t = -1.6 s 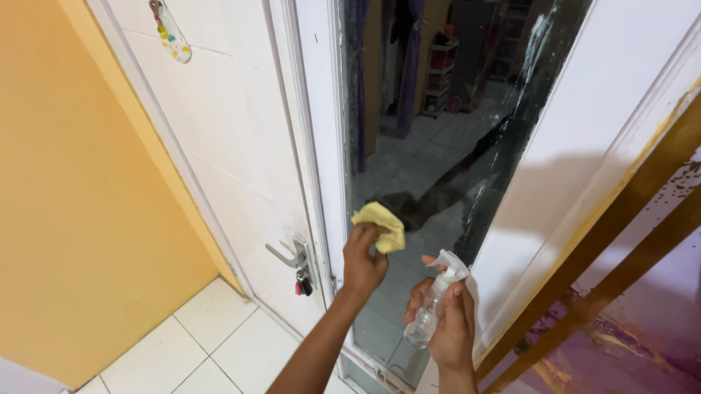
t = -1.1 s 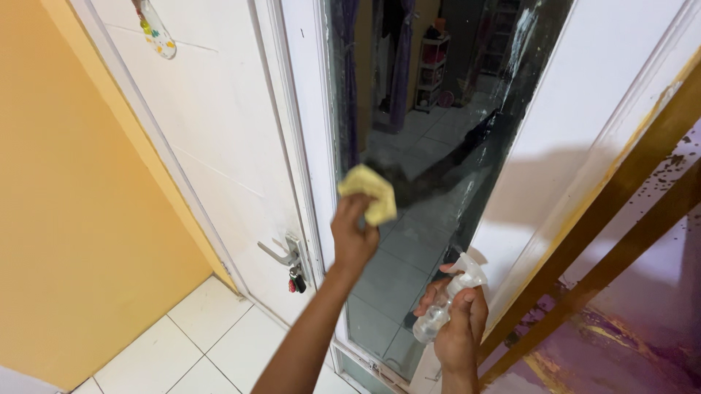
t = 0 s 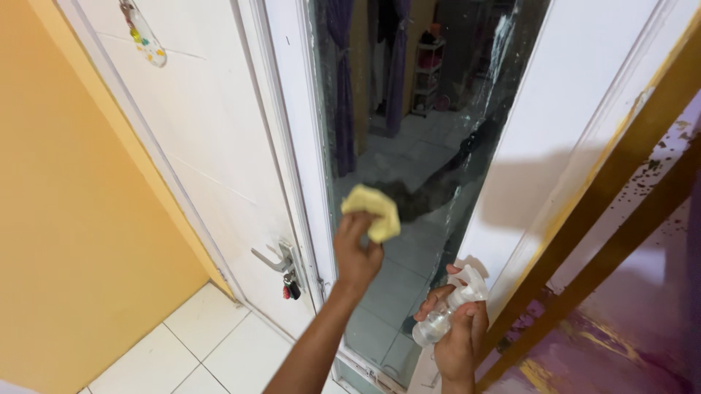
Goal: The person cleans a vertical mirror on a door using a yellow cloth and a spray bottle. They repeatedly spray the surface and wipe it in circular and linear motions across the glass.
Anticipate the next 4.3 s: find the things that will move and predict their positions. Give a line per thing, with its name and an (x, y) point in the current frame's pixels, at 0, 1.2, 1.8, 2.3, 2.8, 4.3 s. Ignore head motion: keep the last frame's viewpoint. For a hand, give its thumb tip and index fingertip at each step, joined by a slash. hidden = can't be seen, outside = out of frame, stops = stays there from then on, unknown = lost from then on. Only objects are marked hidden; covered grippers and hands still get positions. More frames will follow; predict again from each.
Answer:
yellow cloth: (372, 210) (385, 213) (396, 163) (393, 159) (393, 240) (395, 238)
clear spray bottle: (447, 310) (426, 311) (428, 312) (431, 310) (433, 313) (442, 310)
left hand: (373, 236)/(377, 217) (384, 241)/(392, 220) (393, 198)/(402, 174) (392, 195)/(401, 170) (391, 262)/(400, 243) (392, 264)/(402, 245)
right hand: (477, 303)/(450, 270) (450, 298)/(424, 272) (454, 300)/(427, 273) (457, 298)/(429, 271) (459, 300)/(431, 272) (468, 296)/(440, 269)

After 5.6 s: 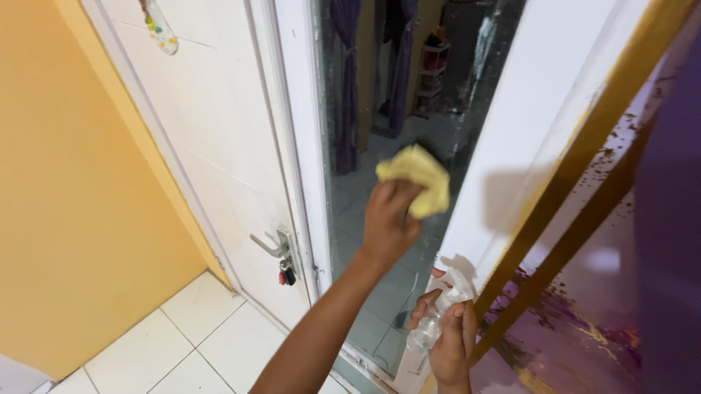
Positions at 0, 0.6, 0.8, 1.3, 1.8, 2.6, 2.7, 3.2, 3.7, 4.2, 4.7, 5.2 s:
yellow cloth: (417, 178) (421, 146) (411, 198) (409, 193) (395, 273) (410, 255) (410, 239) (409, 219) (459, 152) (420, 251) (438, 186) (431, 190)
clear spray bottle: (438, 314) (442, 316) (441, 318) (432, 311) (432, 311) (445, 315) (446, 317) (459, 322) (462, 319) (457, 323) (476, 331) (463, 330)
left hand: (409, 211)/(422, 189) (412, 188)/(427, 163) (406, 230)/(416, 207) (398, 223)/(413, 203) (386, 289)/(400, 274) (405, 278)/(420, 259) (405, 265)/(419, 244) (408, 251)/(424, 228) (463, 183)/(466, 155) (430, 270)/(430, 250) (442, 214)/(449, 191) (421, 224)/(439, 204)
right hand: (464, 301)/(435, 274) (469, 302)/(439, 274) (469, 304)/(436, 275) (461, 305)/(431, 274) (461, 300)/(432, 270) (473, 302)/(439, 276) (474, 303)/(440, 277) (488, 306)/(459, 280) (490, 306)/(460, 277) (488, 309)/(455, 279) (510, 323)/(476, 288) (497, 320)/(463, 285)

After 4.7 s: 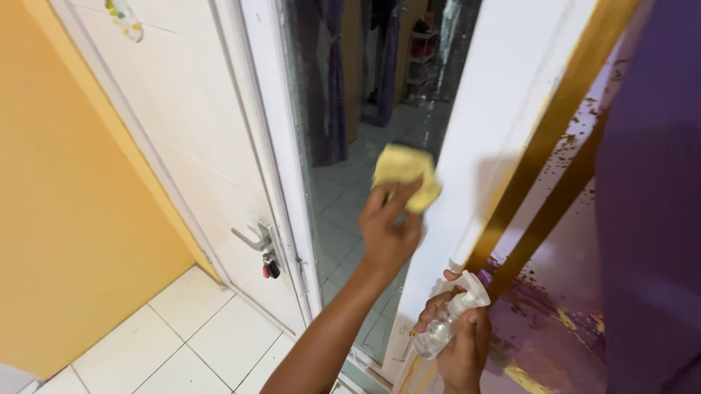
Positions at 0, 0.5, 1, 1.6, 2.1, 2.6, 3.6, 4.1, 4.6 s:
yellow cloth: (407, 175) (403, 180) (393, 250) (387, 237) (414, 123) (387, 224) (430, 75) (389, 216) (389, 200)
clear spray bottle: (447, 318) (435, 318) (437, 316) (431, 315) (424, 318) (421, 317) (420, 306) (419, 312) (421, 313)
left hand: (413, 204)/(418, 180) (394, 214)/(410, 194) (384, 275)/(400, 258) (379, 266)/(396, 245) (405, 165)/(425, 137) (381, 247)/(397, 228) (420, 121)/(438, 84) (384, 240)/(397, 218) (385, 228)/(395, 205)
right hand: (478, 310)/(448, 277) (465, 308)/(436, 274) (467, 307)/(438, 273) (460, 306)/(432, 274) (451, 306)/(424, 276) (449, 304)/(420, 275) (443, 293)/(416, 267) (447, 298)/(417, 270) (448, 300)/(421, 271)

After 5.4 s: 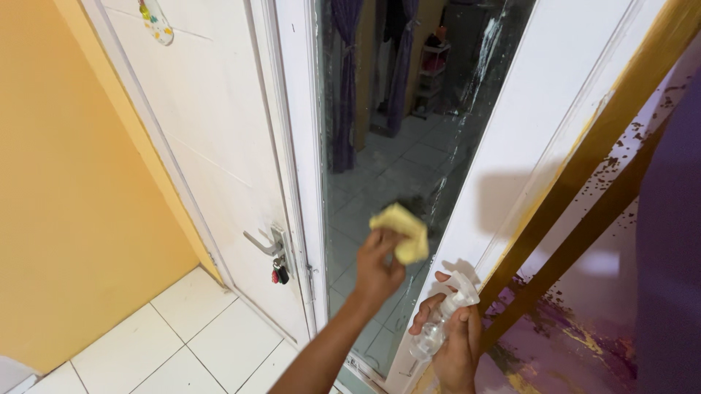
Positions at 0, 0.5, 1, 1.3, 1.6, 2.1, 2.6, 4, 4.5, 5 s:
yellow cloth: (401, 231) (413, 149) (389, 215) (397, 155) (396, 240) (401, 155) (380, 255) (380, 271) (429, 218) (440, 122)
clear spray bottle: (441, 318) (432, 315) (420, 314) (418, 312) (416, 308) (405, 301) (397, 301) (354, 323) (343, 311) (345, 311)
left hand: (396, 255)/(407, 236) (407, 182)/(420, 156) (385, 241)/(395, 218) (390, 191)/(403, 162) (391, 262)/(405, 244) (391, 188)/(408, 162) (387, 270)/(383, 254) (345, 264)/(367, 265) (302, 256)/(349, 260) (317, 267)/(359, 260)
right hand: (470, 305)/(440, 276) (457, 302)/(430, 274) (447, 299)/(420, 274) (442, 296)/(416, 273) (441, 291)/(415, 268) (426, 284)/(402, 261) (416, 283)/(398, 262) (401, 281)/(374, 281) (439, 224)/(434, 209) (437, 154)/(428, 119)

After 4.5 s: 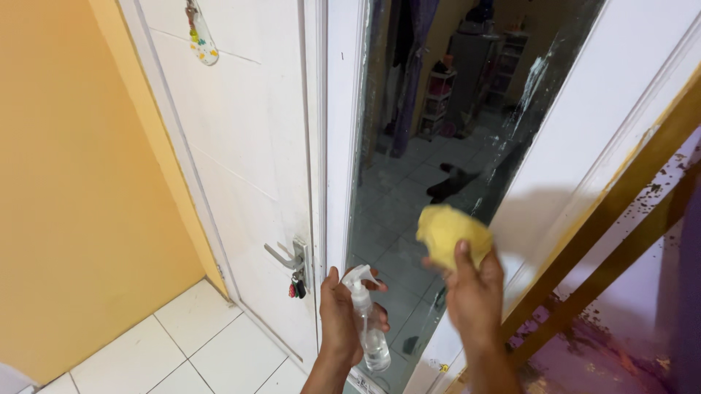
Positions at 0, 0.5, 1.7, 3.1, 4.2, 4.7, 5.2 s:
yellow cloth: (452, 235) (469, 148) (467, 156) (487, 90) (448, 116) (447, 109) (428, 135)
clear spray bottle: (369, 323) (373, 323) (391, 318) (393, 336) (398, 333) (396, 334) (369, 290)
left hand: (331, 269)/(374, 274) (347, 279)/(385, 274) (369, 279)/(408, 274) (374, 301)/(410, 289) (381, 304)/(412, 291) (381, 305)/(411, 293) (346, 265)/(380, 242)
right hand: (463, 241)/(456, 227) (465, 177)/(458, 145) (474, 180)/(467, 144) (506, 134)/(495, 113) (461, 148)/(452, 118) (462, 134)/(452, 118) (441, 154)/(435, 137)

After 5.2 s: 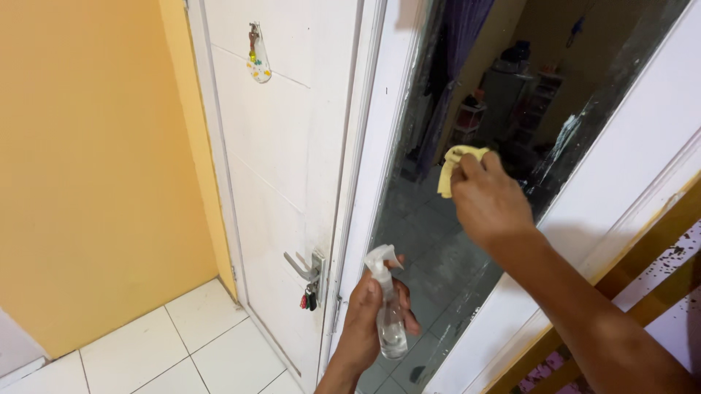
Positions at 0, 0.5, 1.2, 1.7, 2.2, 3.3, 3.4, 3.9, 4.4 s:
yellow cloth: (459, 167) (473, 148) (468, 135) (452, 158) (445, 171) (438, 165) (483, 115) (490, 117) (458, 143)
clear spray bottle: (388, 306) (400, 243) (395, 272) (407, 282) (409, 288) (405, 294) (401, 292) (404, 300) (406, 304)
left hand: (370, 279)/(402, 263) (380, 213)/(412, 197) (373, 244)/(408, 228) (387, 252)/(420, 238) (392, 258)/(424, 245) (387, 263)/(419, 249) (383, 263)/(417, 249) (387, 269)/(419, 256) (390, 273)/(421, 260)
right hand: (469, 187)/(465, 170) (477, 171)/(470, 154) (473, 157)/(469, 148) (462, 187)/(452, 173) (453, 195)/(454, 181) (448, 190)/(445, 176) (474, 162)/(474, 138) (492, 147)/(490, 118) (458, 168)/(457, 159)

